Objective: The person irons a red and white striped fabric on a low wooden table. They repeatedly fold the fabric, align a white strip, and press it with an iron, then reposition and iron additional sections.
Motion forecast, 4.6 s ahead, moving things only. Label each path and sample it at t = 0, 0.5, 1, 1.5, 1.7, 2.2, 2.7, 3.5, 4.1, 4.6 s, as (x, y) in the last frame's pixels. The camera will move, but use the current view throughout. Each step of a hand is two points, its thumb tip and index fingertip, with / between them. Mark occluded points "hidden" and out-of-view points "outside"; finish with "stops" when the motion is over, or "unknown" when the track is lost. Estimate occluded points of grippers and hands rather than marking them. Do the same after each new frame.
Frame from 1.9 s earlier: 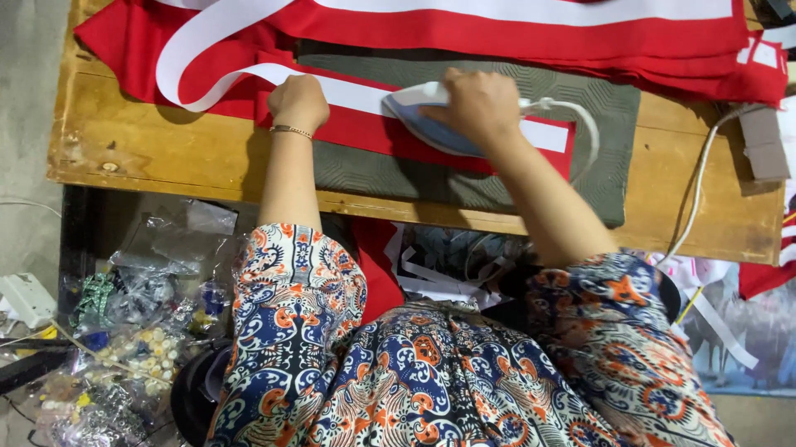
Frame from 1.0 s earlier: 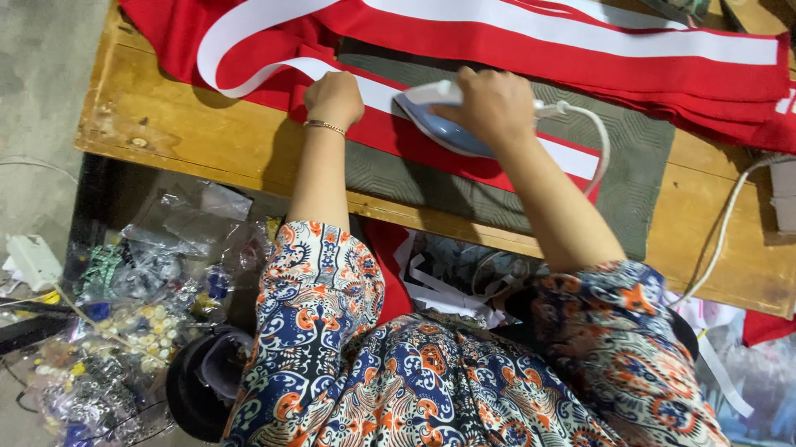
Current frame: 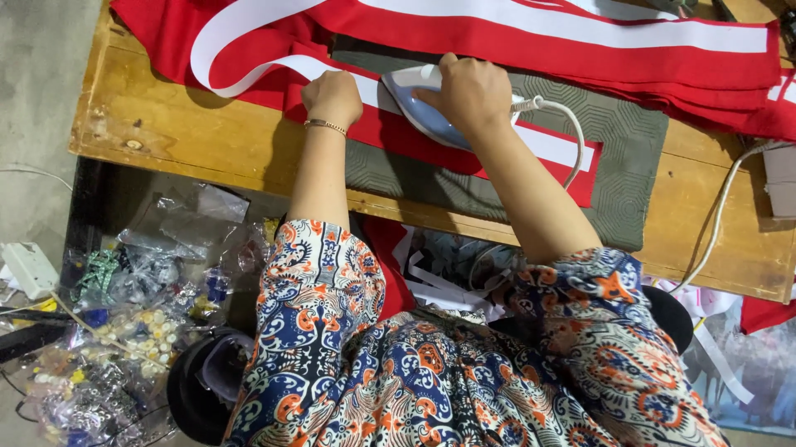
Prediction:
blue and white clothes iron: (429, 106) (568, 152) (499, 138) (462, 127) (558, 153) (513, 145) (432, 119) (504, 150) (469, 140) (590, 169)
left hand: (341, 104)/(345, 106) (357, 97)/(345, 104) (341, 106)/(343, 104) (334, 100)/(334, 103) (332, 105)/(335, 111) (334, 106)/(335, 105) (325, 99)/(328, 105) (338, 108)/(335, 83) (338, 106)/(333, 74) (341, 110)/(339, 78)
right hand: (413, 96)/(450, 77) (555, 147)/(604, 135) (488, 135)/(531, 116) (448, 121)/(489, 105) (546, 146)/(594, 138) (501, 140)/(546, 127) (420, 112)/(457, 96) (492, 150)/(540, 132) (456, 128)/(494, 120) (576, 168)/(631, 160)

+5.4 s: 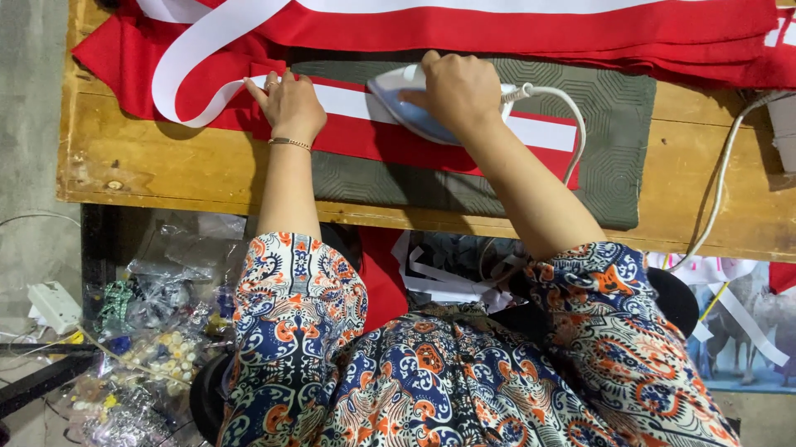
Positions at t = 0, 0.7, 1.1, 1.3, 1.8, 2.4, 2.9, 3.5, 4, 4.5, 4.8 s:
blue and white clothes iron: (417, 104) (434, 128) (586, 129) (538, 147) (392, 99) (564, 126) (446, 132) (464, 121) (659, 123) (783, 99) (776, 104)
long red fabric strip: (346, 135) (349, 136) (347, 132) (349, 134) (344, 135) (347, 129) (348, 134) (346, 132) (374, 138) stops
long white strip: (333, 101) (337, 101) (335, 97) (336, 97) (332, 100) (335, 93) (334, 98) (336, 95) (368, 106) stops
left hand: (307, 112)/(307, 91) (311, 110)/(311, 91) (309, 109)/(308, 86) (311, 111)/(308, 86) (309, 112)/(307, 94) (310, 109)/(307, 90) (309, 108)/(306, 95) (309, 106)/(307, 93) (342, 110)/(347, 95) (342, 109)/(347, 84) (342, 107)/(347, 83)
right hand: (399, 102)/(437, 78) (413, 122)/(453, 98) (569, 110)/(626, 104) (530, 138)/(583, 119) (388, 91)/(426, 71) (548, 106)/(602, 100) (443, 119)/(485, 99) (453, 102)/(494, 93) (654, 95)/(679, 109) (714, 122)/(753, 122) (712, 126)/(768, 135)

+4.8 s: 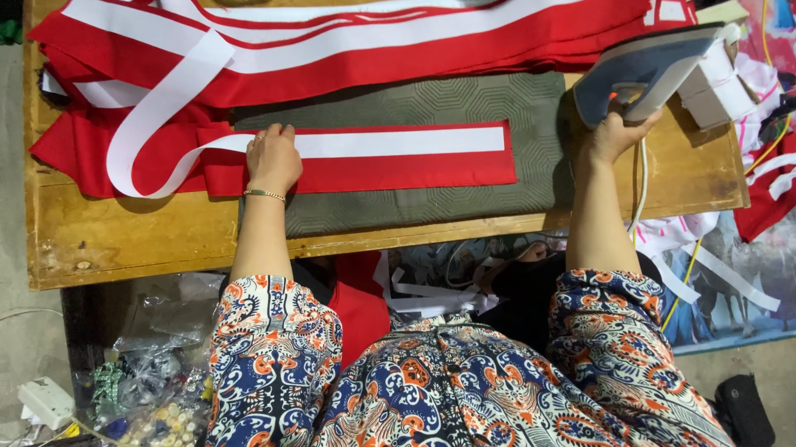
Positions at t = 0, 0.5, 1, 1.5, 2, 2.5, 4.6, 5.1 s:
blue and white clothes iron: (642, 75) (604, 78) stops
long red fabric strip: (323, 174) (333, 177) (330, 176) (336, 181) (376, 184) (371, 183) (409, 183) (403, 161)
long white strip: (311, 145) (322, 149) (321, 149) (327, 153) (371, 156) (365, 156) (401, 155) (384, 131)
left hand: (289, 150)/(290, 128) (300, 157)/(297, 135) (305, 159)/(297, 137) (311, 158)/(304, 136) (359, 174)/(358, 148) (337, 169)/(345, 146) (224, 155)/(189, 140) (189, 148)/(185, 136)
right hand: (615, 103)/(664, 101) (475, 147)/(470, 130) (451, 141)/(450, 132) (466, 151)/(465, 141) (570, 160)/(567, 158) (612, 170)/(629, 180) (584, 118)/(583, 107) (485, 140)/(489, 133)

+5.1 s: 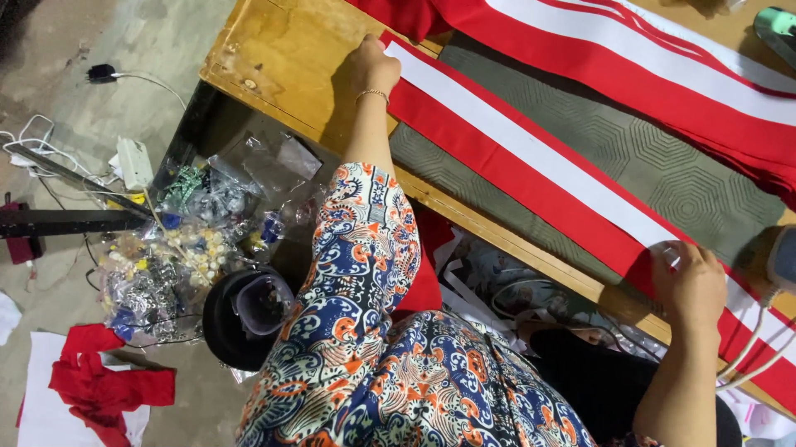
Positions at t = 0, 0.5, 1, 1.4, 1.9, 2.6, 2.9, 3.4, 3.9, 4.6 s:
blue and white clothes iron: (784, 258) (784, 258) (784, 258) (784, 258) (784, 258) (784, 258) (784, 258) (784, 258) (784, 258) outside
long red fabric strip: (566, 217) (580, 216) (593, 234) (593, 231) (590, 204) (600, 214) (611, 219) (609, 213) (602, 204) (602, 204)
long white strip: (572, 178) (586, 188) (586, 210) (584, 205) (589, 178) (589, 189) (594, 189) (591, 187) (594, 179) (594, 179)
left hand: (381, 66)/(384, 51) (398, 68)/(389, 56) (402, 55)/(391, 59) (391, 48)/(376, 58) (403, 23)/(392, 32) (552, 130)/(551, 119) (596, 207)/(616, 194) (595, 206)/(611, 187) (597, 207)/(608, 185) (612, 201)/(624, 179)
right hand: (658, 254)/(666, 249) (639, 257)/(668, 244) (658, 267)/(693, 263) (660, 257)/(710, 261) (664, 238)/(715, 246) (643, 229)/(693, 236) (644, 220)/(692, 232) (633, 213)/(677, 215) (650, 218)/(708, 224) outside

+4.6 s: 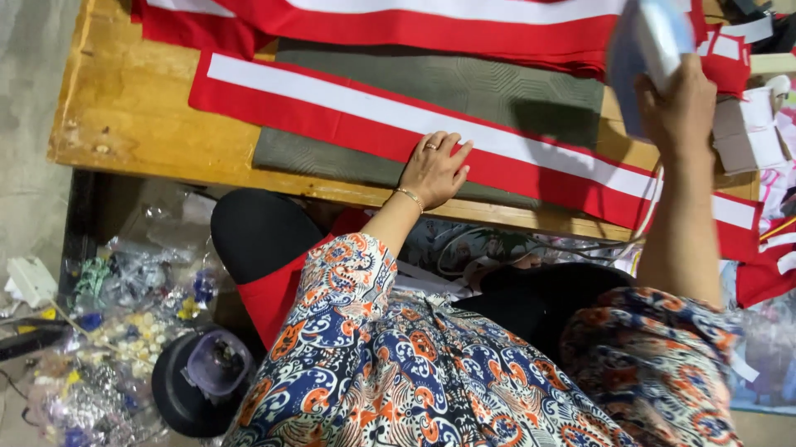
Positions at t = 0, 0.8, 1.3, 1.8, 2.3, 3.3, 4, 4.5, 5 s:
blue and white clothes iron: (647, 65) (504, 180) (406, 128) (555, 148) (463, 130) (394, 130) (315, 109) (521, 168) (395, 133)
left hand: (467, 169)/(469, 145) (339, 111)/(298, 91) (324, 107)/(294, 89) (331, 101)/(299, 85) (333, 98)/(298, 81) (330, 99)/(299, 77) (310, 102)/(294, 82) (327, 103)/(299, 87) (314, 109)/(298, 87)
right hand: (642, 80)/(674, 74) (535, 164)/(548, 141) (414, 124)/(447, 105) (536, 145)/(577, 135) (439, 126)/(473, 116) (428, 122)/(464, 105) (350, 89)/(386, 75) (558, 153)/(596, 138) (436, 121)/(476, 107)

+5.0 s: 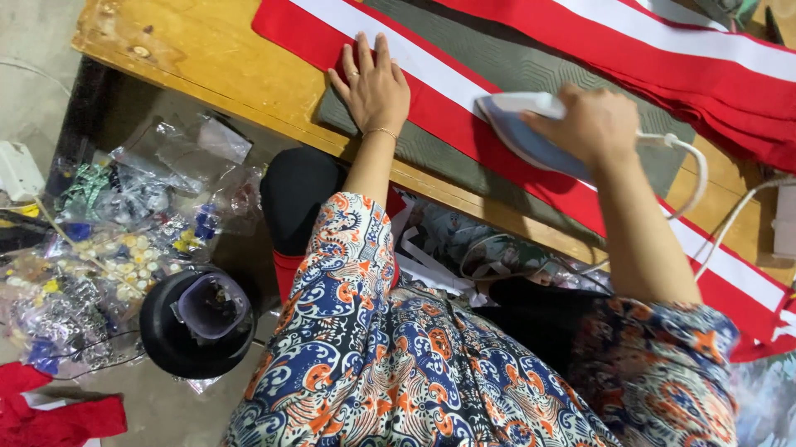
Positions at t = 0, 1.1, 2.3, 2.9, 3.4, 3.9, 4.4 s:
blue and white clothes iron: (532, 129) (611, 182) (470, 89) (637, 207) (482, 106) (533, 133) (637, 200)
left hand: (394, 63)/(382, 34) (397, 58)/(375, 31) (394, 61)/(376, 31) (409, 62)/(375, 38) (390, 65)/(373, 36) (416, 58)/(380, 36) (403, 57)/(376, 34)
right hand: (523, 114)/(568, 111) (612, 166)/(655, 160) (463, 64)/(506, 60) (638, 195)/(683, 192) (474, 87)/(519, 80) (528, 114)/(570, 119) (634, 190)/(685, 193)

